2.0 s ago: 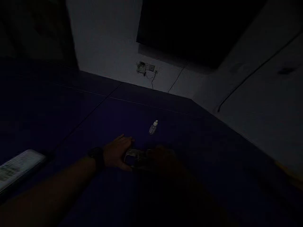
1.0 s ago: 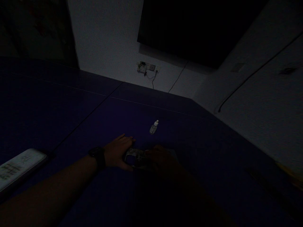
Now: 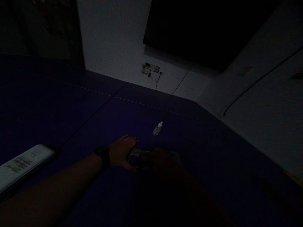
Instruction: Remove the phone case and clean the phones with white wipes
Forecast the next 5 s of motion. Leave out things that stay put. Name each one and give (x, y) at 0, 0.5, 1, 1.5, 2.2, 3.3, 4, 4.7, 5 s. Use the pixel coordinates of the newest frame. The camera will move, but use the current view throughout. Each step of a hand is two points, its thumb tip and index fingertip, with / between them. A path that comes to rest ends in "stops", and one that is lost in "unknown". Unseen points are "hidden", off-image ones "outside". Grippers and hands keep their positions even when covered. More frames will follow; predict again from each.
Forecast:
white wipe: (148, 153) (142, 153) (136, 151) (133, 151) hidden (136, 151) (140, 151) (142, 154) (142, 154)
right hand: (153, 164)/(142, 160) (149, 163)/(138, 159) (142, 161)/(134, 159) (140, 158)/(133, 158) (136, 160)/(131, 158) (138, 161)/(133, 159) (142, 161)/(136, 158) (146, 165)/(137, 162) (145, 166)/(136, 163)

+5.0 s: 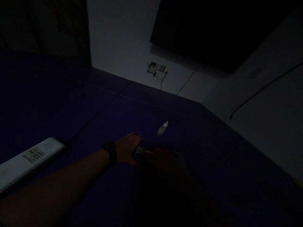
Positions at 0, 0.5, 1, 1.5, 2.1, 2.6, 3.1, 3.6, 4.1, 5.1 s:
white wipe: (147, 153) (148, 160) (145, 160) (143, 159) (140, 152) (140, 151) (140, 151) (140, 151) (141, 153) (143, 158)
left hand: (141, 170)/(145, 144) (136, 169)/(142, 150) (137, 171)/(143, 147) (136, 173)/(143, 147) (136, 171)/(144, 146) (136, 171)/(143, 147) (136, 170)/(144, 145) stops
right hand: (150, 165)/(141, 161) (151, 169)/(140, 164) (146, 171)/(137, 164) (143, 170)/(135, 164) (139, 163)/(134, 158) (139, 164)/(133, 160) (139, 162)/(134, 159) (148, 162)/(140, 157) (143, 161)/(137, 158) (149, 171)/(138, 167)

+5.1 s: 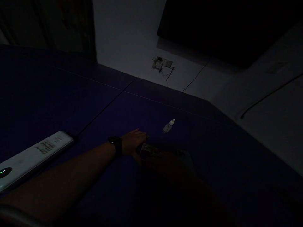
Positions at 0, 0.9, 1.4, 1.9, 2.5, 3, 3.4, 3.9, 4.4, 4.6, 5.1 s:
white wipe: (148, 154) (145, 153) (144, 153) (146, 151) (144, 149) (144, 148) (145, 149) (144, 147) (143, 145) (144, 148) (147, 147)
right hand: (154, 168)/(143, 163) (150, 169)/(140, 162) (147, 165)/(139, 164) (147, 166)/(138, 164) (144, 162)/(136, 156) (147, 158)/(141, 151) (152, 158)/(146, 155) (148, 158)/(142, 150) (149, 156)/(142, 151) (148, 158)/(142, 154) (154, 158)/(146, 150)

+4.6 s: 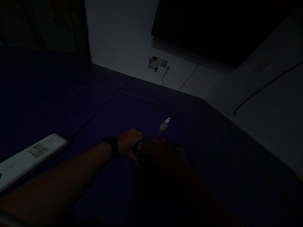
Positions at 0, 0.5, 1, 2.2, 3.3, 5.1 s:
white wipe: (141, 147) (143, 146) (149, 149) (153, 150) (160, 148) (166, 151)
right hand: (145, 156)/(139, 154) (151, 156)/(143, 149) (155, 161)/(146, 154) (160, 159)/(151, 154) (168, 158)/(158, 151) (174, 157)/(164, 155)

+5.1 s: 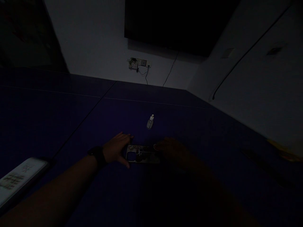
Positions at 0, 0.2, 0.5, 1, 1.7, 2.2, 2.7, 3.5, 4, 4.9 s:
white wipe: (155, 147) (155, 148) (155, 149) (148, 148) (148, 148) (146, 146) (148, 147) (144, 147) (144, 147) (137, 147)

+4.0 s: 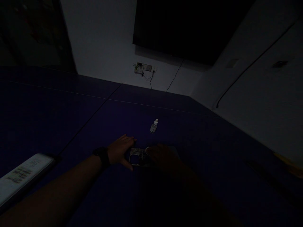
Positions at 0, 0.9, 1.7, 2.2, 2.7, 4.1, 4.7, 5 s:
white wipe: (147, 151) (140, 150) (134, 150) (134, 151) (147, 159) (140, 159) (146, 158) (143, 162)
right hand: (151, 158)/(145, 155) (146, 155)/(140, 156) (140, 157)/(134, 157) (139, 157)/(135, 158) (153, 166)/(145, 166) (150, 167)/(140, 165) (153, 167)/(143, 165) (151, 169)/(141, 169)

